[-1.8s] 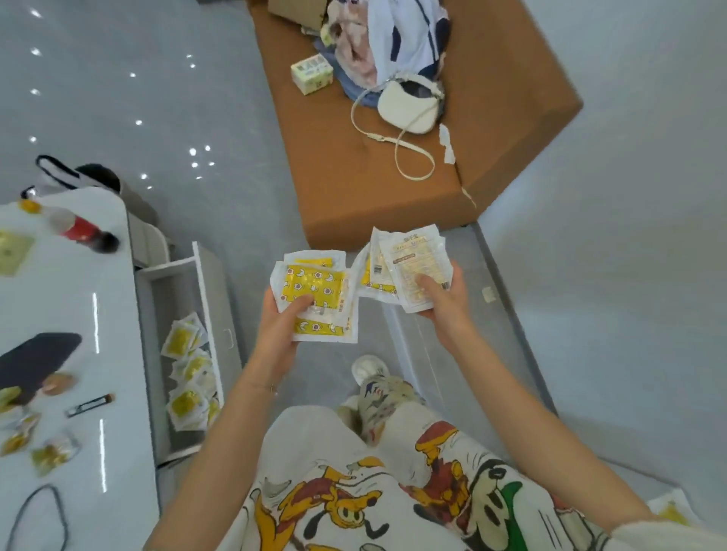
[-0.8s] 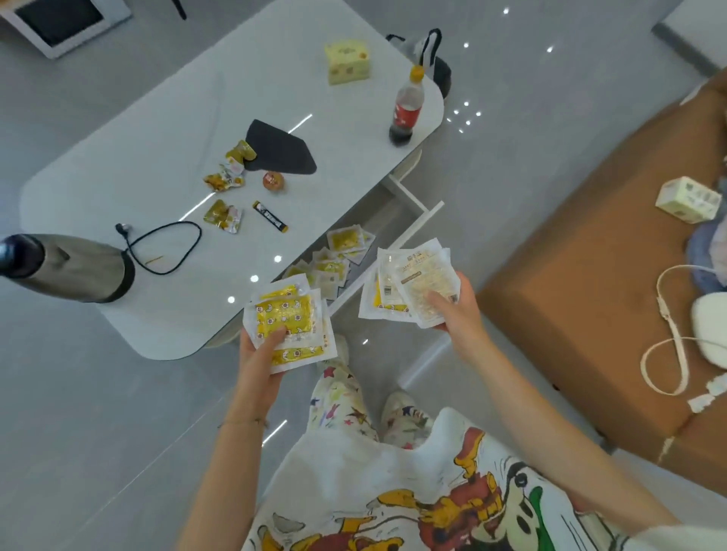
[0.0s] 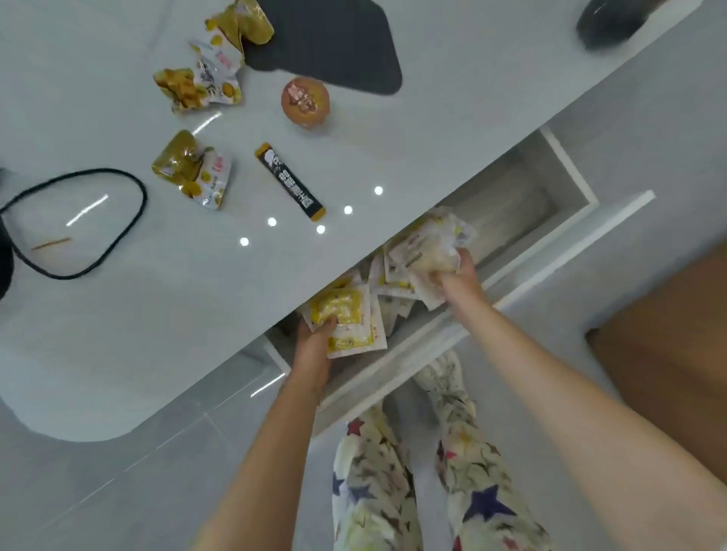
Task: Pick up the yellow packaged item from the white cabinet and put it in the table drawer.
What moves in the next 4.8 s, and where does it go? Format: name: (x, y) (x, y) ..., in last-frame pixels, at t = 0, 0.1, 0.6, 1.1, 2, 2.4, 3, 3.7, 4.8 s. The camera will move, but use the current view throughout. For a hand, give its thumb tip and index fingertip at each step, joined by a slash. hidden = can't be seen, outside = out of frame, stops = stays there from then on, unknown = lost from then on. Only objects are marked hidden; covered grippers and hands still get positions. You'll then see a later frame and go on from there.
bunch of yellow and white packets: (344, 315) (344, 313) (356, 309) (362, 311) stops
left hand: (337, 319)/(326, 306) (338, 313)/(326, 302) (347, 325)/(322, 305) (383, 407)/(302, 336) unknown
right hand: (432, 274)/(445, 246) (424, 271)/(435, 249) (428, 266)/(450, 239) (475, 331)/(457, 233) unknown

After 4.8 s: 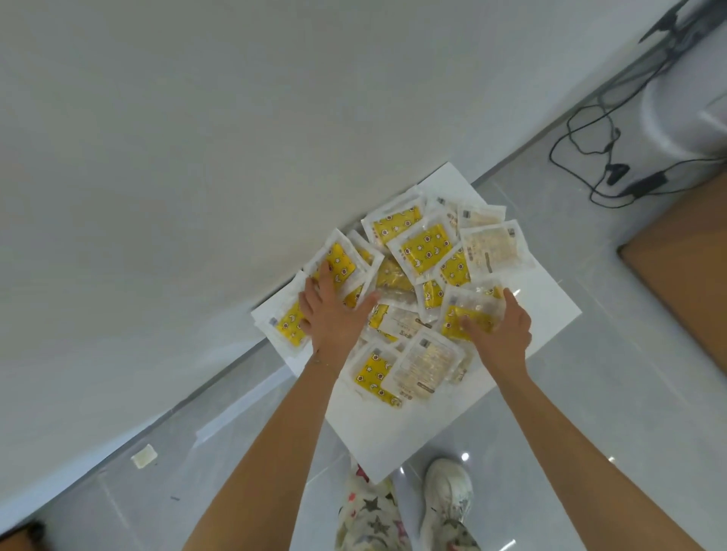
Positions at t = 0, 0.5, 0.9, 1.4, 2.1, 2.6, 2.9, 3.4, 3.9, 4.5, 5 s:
bunch of yellow and white packets: (337, 264) (339, 275) (343, 301) (340, 299) (350, 296) (360, 351) (355, 507) outside hidden hidden hidden
bunch of yellow and white packets: (469, 316) (462, 324) (461, 323) (494, 305) (469, 310) (489, 333) (538, 424) outside hidden hidden hidden
left hand: (379, 288)/(322, 262) (346, 307)/(324, 269) (346, 333)/(338, 290) (356, 321)/(334, 265) (372, 303)/(357, 292) (379, 342)/(366, 326) (371, 507)/(346, 451) unknown
right hand: (457, 312)/(504, 289) (455, 329)/(491, 310) (454, 329)/(488, 314) (493, 307)/(505, 295) (472, 310)/(479, 301) (496, 338)/(508, 313) (563, 446)/(572, 373) unknown

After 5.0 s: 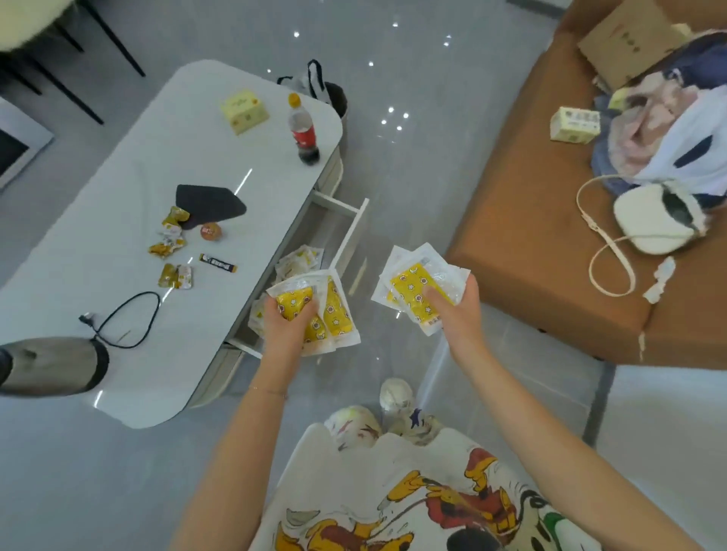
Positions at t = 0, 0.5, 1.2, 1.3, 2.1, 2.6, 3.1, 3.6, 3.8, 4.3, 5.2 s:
bunch of yellow and white packets: (311, 311) (227, 320) (280, 299) (285, 301) stops
bunch of yellow and white packets: (420, 287) (336, 252) (323, 247) (329, 250) hidden hidden hidden hidden hidden hidden hidden
left hand: (317, 298)/(292, 285) (223, 309)/(206, 312) (278, 290)/(264, 294) (286, 290)/(273, 292) (242, 288)/(211, 283) (181, 409)/(139, 438) outside outside outside outside outside
right hand: (424, 289)/(442, 272) (316, 242)/(327, 224) (310, 239)/(319, 232) (313, 243)/(326, 234) (252, 249)/(230, 234) (186, 365)/(139, 367) outside outside outside outside outside

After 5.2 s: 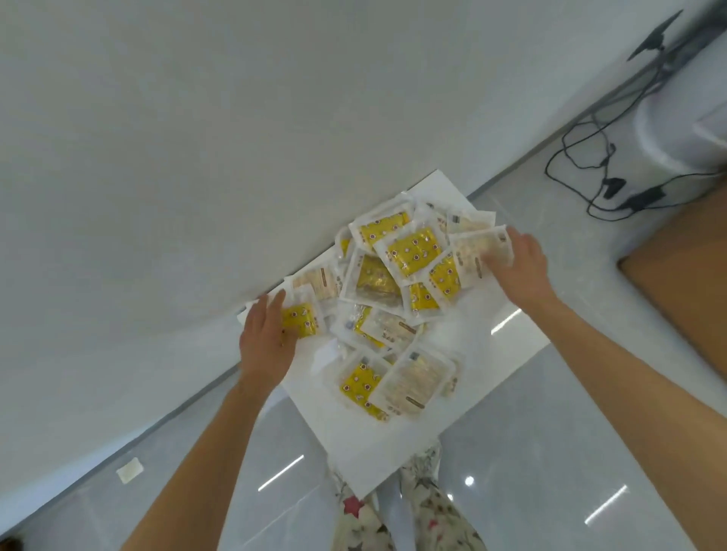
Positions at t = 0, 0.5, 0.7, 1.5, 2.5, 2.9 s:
bunch of yellow and white packets: (479, 252) (449, 289) (448, 292) (452, 302) outside hidden
left hand: (288, 329)/(279, 294) (299, 332)/(283, 322) (311, 318)/(306, 303) (289, 325)/(279, 318) unknown
right hand: (481, 254)/(507, 233) (441, 288)/(467, 259) (438, 292)/(483, 252) (454, 296)/(470, 289) unknown

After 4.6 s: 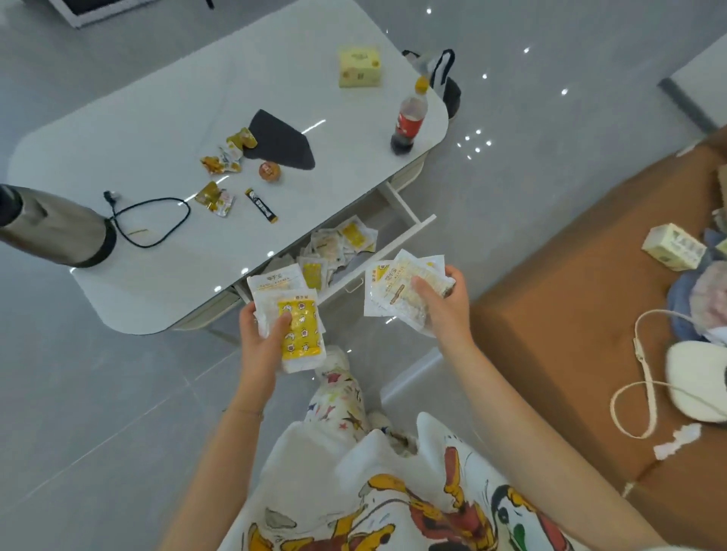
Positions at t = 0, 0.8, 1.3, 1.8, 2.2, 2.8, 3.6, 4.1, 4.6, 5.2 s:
bunch of yellow and white packets: (291, 318) (296, 281) (303, 279) stops
bunch of yellow and white packets: (406, 289) (341, 244) (335, 247) stops
left hand: (287, 314)/(267, 301) (288, 269)/(276, 268) (285, 270)/(272, 264) (248, 268)/(213, 257) (157, 388)/(113, 393) outside outside outside outside outside
right hand: (414, 281)/(432, 271) (341, 235)/(342, 234) (332, 239)/(338, 222) (286, 227)/(261, 200) (176, 324)/(121, 309) outside outside outside outside outside

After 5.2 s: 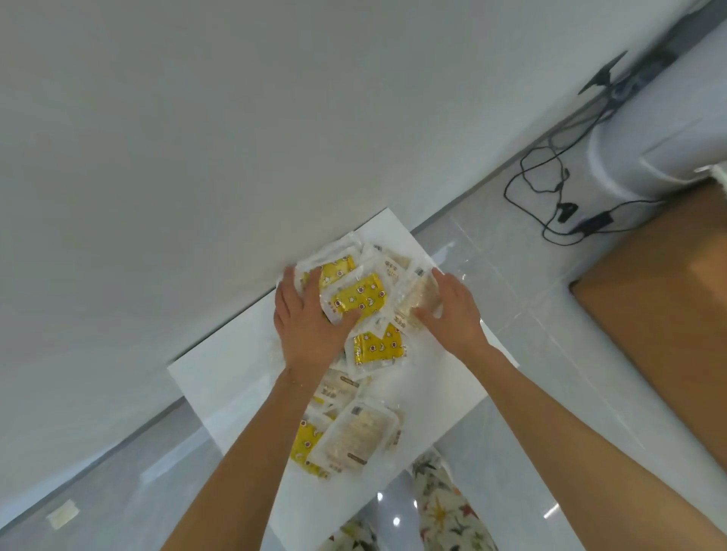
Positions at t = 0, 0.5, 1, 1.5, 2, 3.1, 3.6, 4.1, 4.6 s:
bunch of yellow and white packets: (359, 295) (341, 298) (275, 305) (210, 409) outside hidden hidden hidden outside
bunch of yellow and white packets: (416, 298) (387, 306) (371, 295) (362, 332) (224, 498) hidden hidden hidden outside
left hand: (362, 306)/(319, 272) (337, 311)/(306, 276) (274, 320)/(259, 305) (205, 428)/(169, 418) outside unknown
right hand: (412, 308)/(436, 270) (388, 314)/(394, 250) (380, 305)/(397, 278) (374, 330)/(381, 300) (235, 521)/(231, 438) unknown

